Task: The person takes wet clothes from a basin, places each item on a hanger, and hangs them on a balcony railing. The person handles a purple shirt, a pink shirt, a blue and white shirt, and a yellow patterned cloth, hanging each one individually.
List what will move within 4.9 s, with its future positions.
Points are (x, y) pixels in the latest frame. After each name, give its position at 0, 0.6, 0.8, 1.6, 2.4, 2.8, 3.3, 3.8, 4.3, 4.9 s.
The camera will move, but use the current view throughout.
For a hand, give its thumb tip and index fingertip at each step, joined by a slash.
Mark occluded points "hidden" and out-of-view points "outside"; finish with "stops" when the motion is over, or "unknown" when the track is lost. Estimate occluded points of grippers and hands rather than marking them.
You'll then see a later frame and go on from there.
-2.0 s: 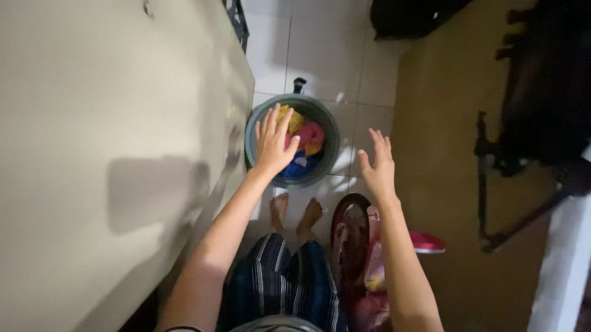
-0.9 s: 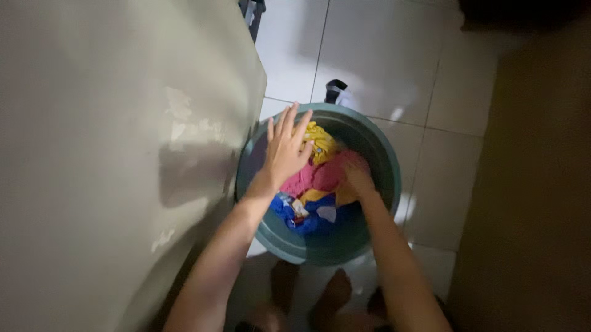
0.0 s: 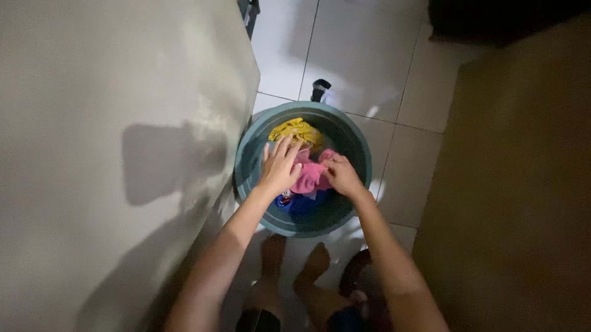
pink T-shirt: (312, 175) (332, 203) (340, 233) outside outside outside outside hidden outside outside
left hand: (299, 166)/(299, 140) (305, 189)/(298, 189) (298, 202)/(288, 195) unknown
right hand: (325, 173)/(323, 167) (368, 201)/(361, 198) (388, 216)/(388, 200) outside outside outside unknown

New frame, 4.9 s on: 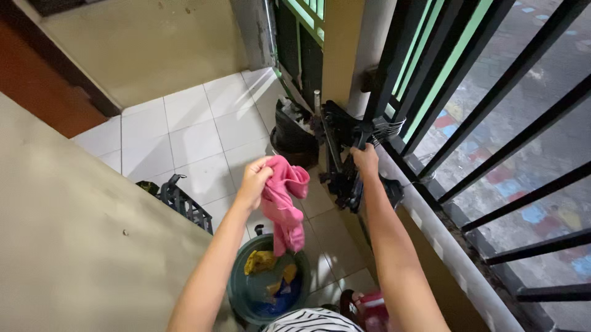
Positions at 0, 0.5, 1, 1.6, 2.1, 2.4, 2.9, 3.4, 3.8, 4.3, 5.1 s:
pink T-shirt: (284, 200) (282, 191) (249, 191) (203, 217) (188, 223) (176, 226) (189, 212) (186, 214) (190, 221) (202, 222) (244, 225)
black plastic hanger: (362, 136) (368, 130) (379, 133) (259, 141) (187, 147) (187, 145) (158, 158) (142, 164) (152, 167) (204, 173) (214, 145)
left hand: (273, 171)/(281, 161) (267, 147)/(278, 149) (236, 139)/(251, 140) (201, 158)/(203, 166) (165, 168)/(162, 155) (168, 167)/(158, 166) (117, 188)/(105, 188) (118, 184)/(104, 175) (127, 186)/(112, 176) (186, 184)/(174, 182) (183, 158)/(171, 150)
right hand: (352, 148)/(367, 143) (381, 163)/(378, 157) (394, 171)/(391, 161) (312, 147)/(300, 136) (247, 176)/(249, 176) (206, 198)/(199, 194) (265, 153)/(262, 147) (271, 175)/(258, 165) (277, 170)/(266, 165) (254, 186)/(245, 168) (319, 173)/(317, 186)

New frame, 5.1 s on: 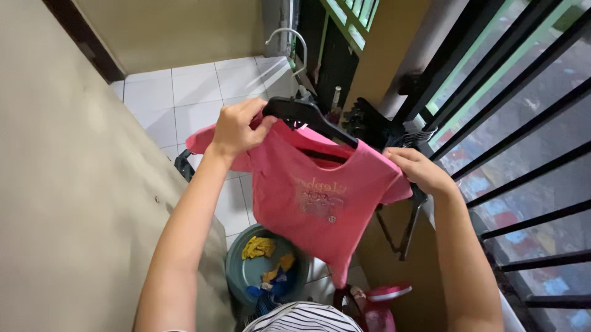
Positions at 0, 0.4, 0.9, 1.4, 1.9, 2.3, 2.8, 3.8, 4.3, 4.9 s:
pink T-shirt: (314, 192) (296, 171) (310, 175) (396, 213) (440, 230) (548, 308) outside hidden hidden hidden
black plastic hanger: (297, 112) (272, 102) (311, 111) (426, 130) (516, 170) outside hidden hidden hidden hidden
left hand: (273, 119)/(264, 110) (256, 112)/(245, 102) (293, 117)/(283, 106) (367, 138)/(367, 125) (433, 164)/(444, 138) (549, 200)/(585, 186) outside unknown
right hand: (387, 153)/(380, 165) (390, 147)/(394, 143) (384, 153)/(384, 150) (485, 188)/(489, 189) (569, 253)/(568, 251) outside unknown

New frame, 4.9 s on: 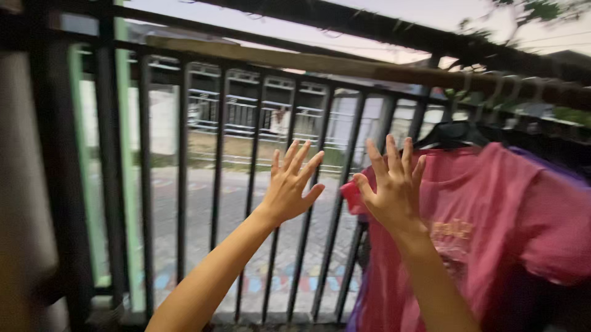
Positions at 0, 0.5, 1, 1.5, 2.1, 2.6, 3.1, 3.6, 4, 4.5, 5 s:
left hand: (323, 186)/(322, 152) (224, 218)/(218, 181) (89, 300)/(67, 254) outside unknown
right hand: (356, 176)/(370, 141) (246, 207)/(253, 172) (114, 278)/(116, 235) outside outside outside outside outside outside outside outside

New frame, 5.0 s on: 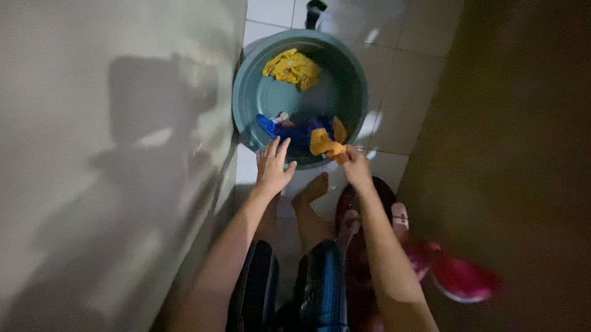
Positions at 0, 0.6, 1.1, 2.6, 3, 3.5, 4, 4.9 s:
blue and white shirt with orange sleeves: (309, 136) (336, 229) hidden hidden hidden hidden hidden hidden
left hand: (294, 163)/(287, 137) (322, 208)/(303, 172) (334, 191)/(335, 177) unknown
right hand: (341, 152)/(339, 152) (352, 191)/(340, 192) (526, 216)/(525, 158) outside (415, 143)/(441, 101) (469, 214)/(447, 181) unknown

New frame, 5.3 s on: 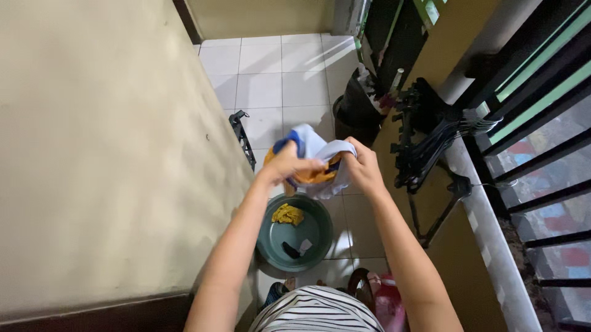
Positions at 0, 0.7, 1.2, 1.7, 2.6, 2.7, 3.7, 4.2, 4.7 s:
blue and white shirt with orange sleeves: (312, 164) (324, 166) (324, 176) (327, 180) (323, 145) (324, 144) (315, 201) (324, 184) (312, 173)
left hand: (320, 165)/(313, 143) (322, 143)/(329, 132) (307, 142)/(312, 140) (322, 139)/(329, 137) (326, 142)/(326, 152) (324, 143)/(323, 153) (313, 174)/(306, 179) (317, 155)/(330, 159) (314, 155)/(318, 153)
right hand: (344, 148)/(340, 149) (357, 154)/(357, 154) (352, 125)/(345, 130) (364, 128)/(367, 121) (305, 158)/(307, 156) (304, 161)/(304, 156) (328, 162)/(325, 158) (333, 138)/(332, 146) (351, 143)/(322, 150)

